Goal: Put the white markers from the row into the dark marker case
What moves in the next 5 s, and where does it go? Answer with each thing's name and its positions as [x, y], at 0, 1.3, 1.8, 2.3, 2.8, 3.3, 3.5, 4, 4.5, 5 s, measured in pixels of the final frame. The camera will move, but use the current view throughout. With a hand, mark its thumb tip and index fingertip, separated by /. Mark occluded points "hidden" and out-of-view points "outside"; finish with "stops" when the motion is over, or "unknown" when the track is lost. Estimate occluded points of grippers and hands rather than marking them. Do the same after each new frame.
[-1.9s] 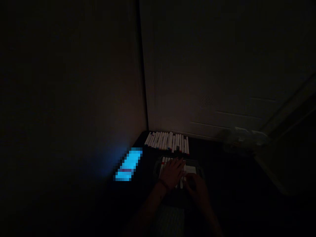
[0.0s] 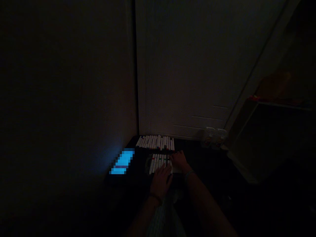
white marker: [138, 141] [138, 141] [141, 137] [144, 134] [174, 154] [186, 157] [180, 158] [176, 158] [176, 159] [179, 162]
left hand: [172, 177]/[173, 167] [139, 143]/[138, 143] unknown
right hand: [170, 157]/[173, 159] [189, 160]/[187, 161] [188, 159]/[187, 161] [190, 158]/[188, 157] [178, 160]/[175, 153] [186, 158]/[184, 157] [183, 160]/[181, 157] [173, 169]/[173, 161] [174, 168]/[173, 160] [181, 162]/[178, 161]

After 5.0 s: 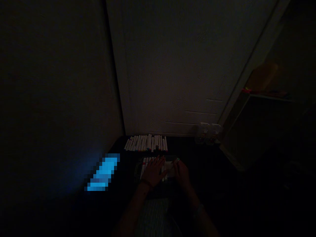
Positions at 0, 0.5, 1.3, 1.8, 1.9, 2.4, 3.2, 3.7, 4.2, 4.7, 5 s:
white marker: [173, 165] [181, 160] [175, 161] [170, 164] [170, 164] [169, 165] [168, 169] stops
right hand: [175, 164]/[172, 163] [180, 161]/[176, 162] [175, 163]/[175, 155] [170, 168]/[169, 162] [171, 168]/[169, 162] [168, 170]/[167, 163] [169, 169]/[167, 164] [172, 167]/[171, 165] [169, 172]/[167, 165] stops

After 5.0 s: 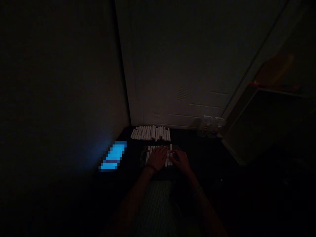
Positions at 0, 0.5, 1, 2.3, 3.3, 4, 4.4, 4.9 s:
left hand: [167, 155]/[169, 149] [167, 155]/[169, 149] [169, 158]/[171, 154] [173, 166]/[175, 157] [172, 168]/[174, 159] [174, 168]/[175, 161] stops
right hand: [171, 157]/[171, 153] [170, 158]/[170, 155] [179, 152]/[178, 151] [169, 147]/[172, 149] [168, 148]/[172, 151] [170, 148]/[173, 151] stops

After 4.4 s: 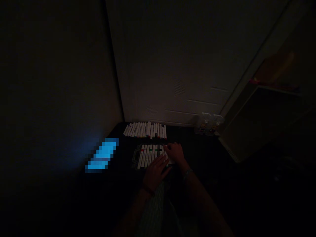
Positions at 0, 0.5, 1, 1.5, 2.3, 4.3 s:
left hand: [170, 169]/[171, 161] [170, 169]/[171, 161] [170, 169]/[171, 162] [163, 160]/[164, 153] [136, 128]/[135, 129] unknown
right hand: [165, 146]/[169, 149] [167, 145]/[169, 147] [167, 145]/[169, 148] [183, 151]/[180, 152] [182, 153]/[180, 154] [181, 152]/[178, 150]

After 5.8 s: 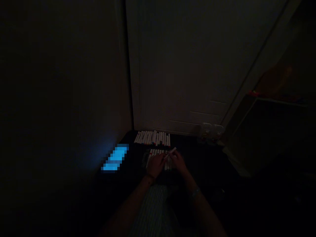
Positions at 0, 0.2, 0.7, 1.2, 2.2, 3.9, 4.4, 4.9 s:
right hand: [170, 153]/[169, 151] [172, 152]/[169, 148] [175, 158]/[173, 156] [180, 159]/[178, 156] [181, 157]/[177, 160] [181, 155]/[178, 159] [180, 156]/[178, 156] [181, 156]/[178, 155]

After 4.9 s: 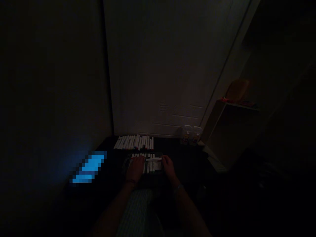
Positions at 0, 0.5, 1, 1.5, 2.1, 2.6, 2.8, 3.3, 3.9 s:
white marker: [154, 159] [154, 159] [154, 159] [154, 160] [154, 160] [154, 159] [155, 158] [158, 158] [167, 155]
right hand: [164, 158]/[161, 158] [165, 157]/[162, 158] [164, 158]/[162, 158] [164, 159]/[162, 159] [164, 158]/[162, 159] [164, 159]/[163, 157] [166, 158]/[165, 157] [164, 159]/[163, 158] [174, 157]/[172, 155]

